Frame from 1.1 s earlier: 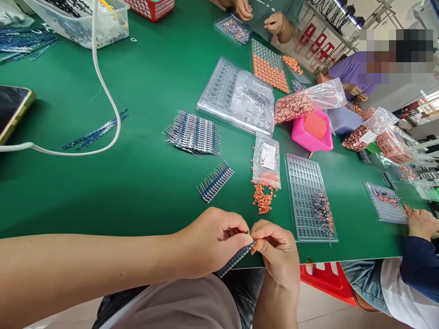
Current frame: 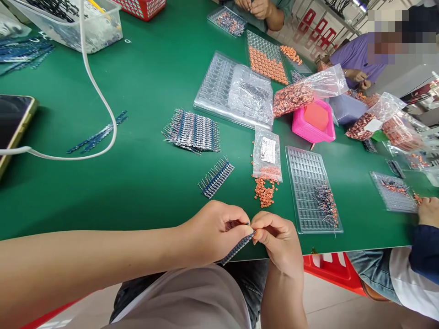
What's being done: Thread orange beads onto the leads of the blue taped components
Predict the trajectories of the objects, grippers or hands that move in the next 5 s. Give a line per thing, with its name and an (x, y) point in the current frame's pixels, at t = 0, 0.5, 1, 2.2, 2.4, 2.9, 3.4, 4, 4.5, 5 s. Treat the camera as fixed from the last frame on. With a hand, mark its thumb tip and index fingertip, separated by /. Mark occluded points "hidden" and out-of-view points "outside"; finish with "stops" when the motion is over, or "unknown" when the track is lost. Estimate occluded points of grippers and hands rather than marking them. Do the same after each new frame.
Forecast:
blue taped component strip: (236, 249) (236, 248) (239, 235) (238, 241) (238, 240) (239, 241) (241, 246) (240, 236) (238, 237) (236, 230)
single blue component with wire lead: hidden hidden hidden hidden hidden (251, 225) (257, 230) (278, 226) (278, 218) (335, 229)
small orange bead: (254, 232) (253, 231) (255, 217) hidden hidden hidden hidden hidden hidden hidden
left hand: (252, 230)/(244, 244) (254, 231)/(247, 239) (256, 213)/(247, 218) (251, 227)/(251, 230) (251, 229)/(251, 228) (252, 229)/(246, 236) (252, 233)/(246, 241) (255, 224)/(245, 230) (251, 227)/(245, 231) (252, 216)/(243, 221)
right hand: (254, 232)/(253, 231) (253, 230)/(252, 232) (260, 223)/(254, 221) (257, 226)/(256, 226) (256, 227)/(256, 227) (259, 227)/(257, 229) (263, 228)/(259, 229) (291, 233)/(287, 230) (287, 228)/(282, 225) (341, 238)/(335, 233)

